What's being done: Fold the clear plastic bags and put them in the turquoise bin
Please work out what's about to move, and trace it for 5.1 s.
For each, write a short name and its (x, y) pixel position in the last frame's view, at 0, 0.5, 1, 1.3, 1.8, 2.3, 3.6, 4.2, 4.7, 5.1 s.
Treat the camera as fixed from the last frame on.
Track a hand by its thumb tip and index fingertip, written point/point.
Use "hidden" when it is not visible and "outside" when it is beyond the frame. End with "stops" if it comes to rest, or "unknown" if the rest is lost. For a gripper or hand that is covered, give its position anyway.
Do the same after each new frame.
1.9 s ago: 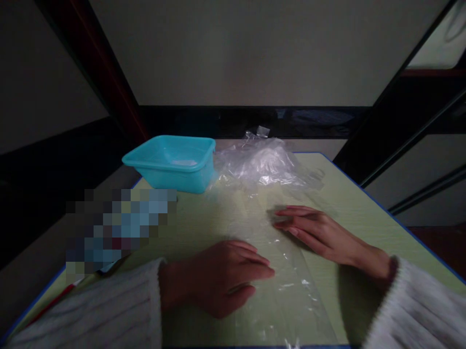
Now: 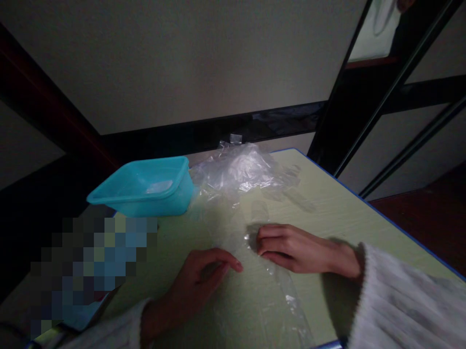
clear plastic disposable glove: (253, 279) (246, 284) (247, 279) (244, 275) (240, 258) (241, 223) (240, 233) stops
left hand: (228, 262)/(238, 272) (232, 302)/(249, 264) (232, 292)/(245, 263) (227, 275)/(239, 256) (209, 259)/(237, 254) (228, 246)/(238, 249) (222, 254)/(218, 235) (221, 258)/(218, 229) (219, 253)/(217, 232) (218, 248)/(214, 229)
right hand: (262, 258)/(259, 266) outside/(303, 348) outside outside (271, 264)/(277, 267) (253, 205)/(261, 206) (259, 229)/(260, 208) stops

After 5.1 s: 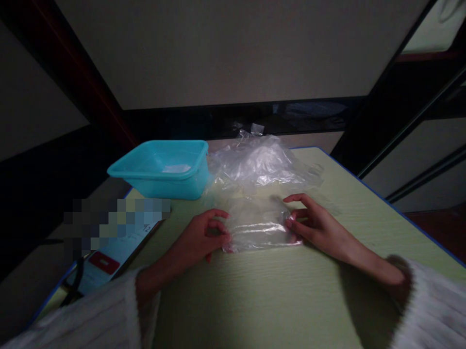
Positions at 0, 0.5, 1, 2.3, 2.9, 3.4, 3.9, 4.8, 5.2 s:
left hand: (235, 238)/(229, 219) (233, 244)/(227, 216) (232, 249)/(229, 218) (237, 256)/(249, 233) (248, 284)/(255, 236) (246, 279)/(256, 237) (246, 279)/(255, 237) (245, 281)/(252, 236) (244, 298)/(251, 236)
right hand: (281, 221)/(284, 205) (286, 233)/(285, 205) (287, 244)/(280, 210) (283, 247)/(270, 219) (290, 234)/(278, 202) (288, 218)/(289, 205) (286, 221)/(288, 205) (281, 248)/(267, 212) (284, 249)/(266, 212)

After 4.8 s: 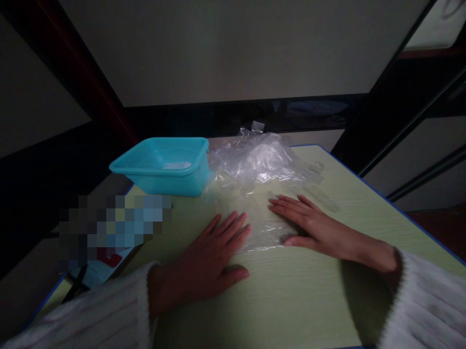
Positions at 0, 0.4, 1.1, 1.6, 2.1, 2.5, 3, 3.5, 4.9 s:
left hand: (245, 275)/(252, 232) (244, 290)/(251, 232) (237, 303)/(253, 239) (231, 286)/(244, 226) (226, 253)/(239, 245) (228, 249)/(239, 244) (228, 250)/(238, 247) (238, 286)/(251, 240) (238, 263)/(247, 239)
right hand: (281, 243)/(267, 208) (284, 244)/(266, 208) (285, 257)/(264, 211) (286, 256)/(265, 211) (284, 253)/(264, 214) unknown

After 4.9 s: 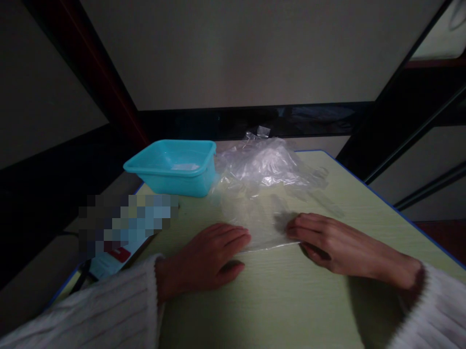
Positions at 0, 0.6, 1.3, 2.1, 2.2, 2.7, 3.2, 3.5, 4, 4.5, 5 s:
clear plastic disposable glove: (258, 223) (257, 215) (283, 250) (261, 244) (263, 244) (263, 245) (262, 244) (262, 242) (263, 242) (263, 242) (259, 244)
left hand: (242, 263)/(251, 241) (238, 244)/(247, 237) (236, 224)/(232, 236) (229, 211)/(228, 217) (228, 211)/(228, 218) (219, 201)/(224, 206) (249, 247)/(254, 217) (252, 252)/(254, 219) (251, 257)/(254, 220) (233, 225)/(238, 209) (232, 221)/(238, 209)
right hand: (301, 243)/(287, 244) (296, 226)/(288, 229) (325, 208)/(327, 218) (284, 208)/(291, 216) (285, 207)/(291, 216) (290, 205)/(290, 206) (270, 253)/(258, 219) (269, 254)/(259, 220) (279, 241)/(268, 214) (293, 221)/(280, 210) (291, 225)/(280, 220)

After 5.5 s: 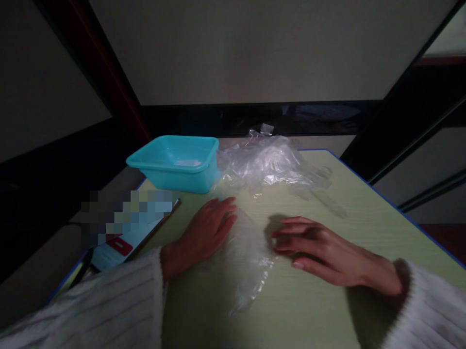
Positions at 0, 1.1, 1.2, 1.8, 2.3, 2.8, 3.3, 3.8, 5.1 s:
clear plastic disposable glove: (244, 252) (242, 251) (245, 247) (255, 238) (255, 237) (254, 237) (254, 237) (253, 236) (250, 235)
left hand: (234, 215)/(238, 206) (229, 207)/(237, 204) (228, 206)/(236, 204) (245, 238)/(257, 229) (230, 227)/(236, 227) (225, 218)/(230, 220) (222, 218)/(228, 219) (244, 254)/(257, 253) (258, 286)/(265, 261)
right hand: (294, 268)/(275, 258) (268, 241)/(255, 221) (273, 234)/(261, 219) (278, 244)/(262, 233) (278, 244)/(263, 233) (278, 244)/(262, 233) (279, 246)/(261, 232) (291, 270)/(289, 273) (293, 254)/(289, 264)

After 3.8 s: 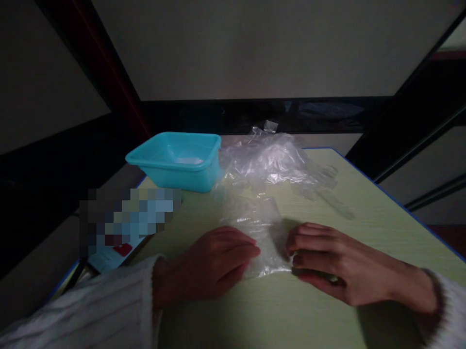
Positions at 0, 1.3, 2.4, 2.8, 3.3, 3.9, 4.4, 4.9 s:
clear plastic disposable glove: (256, 238) (253, 236) (254, 237) (259, 239) (261, 240) (262, 220) stops
left hand: (248, 257)/(261, 256) (263, 290)/(269, 263) (257, 269)/(263, 272) (232, 227)/(243, 230) (231, 228)/(236, 233) (225, 220)/(229, 211) (224, 216)/(226, 204) (231, 222)/(227, 203)
right hand: (297, 273)/(294, 277) (299, 257)/(295, 268) (294, 252)/(274, 241) (301, 252)/(281, 247) (303, 252)/(284, 247) (281, 215)/(294, 227) (283, 210)/(289, 199) (286, 208)/(294, 196)

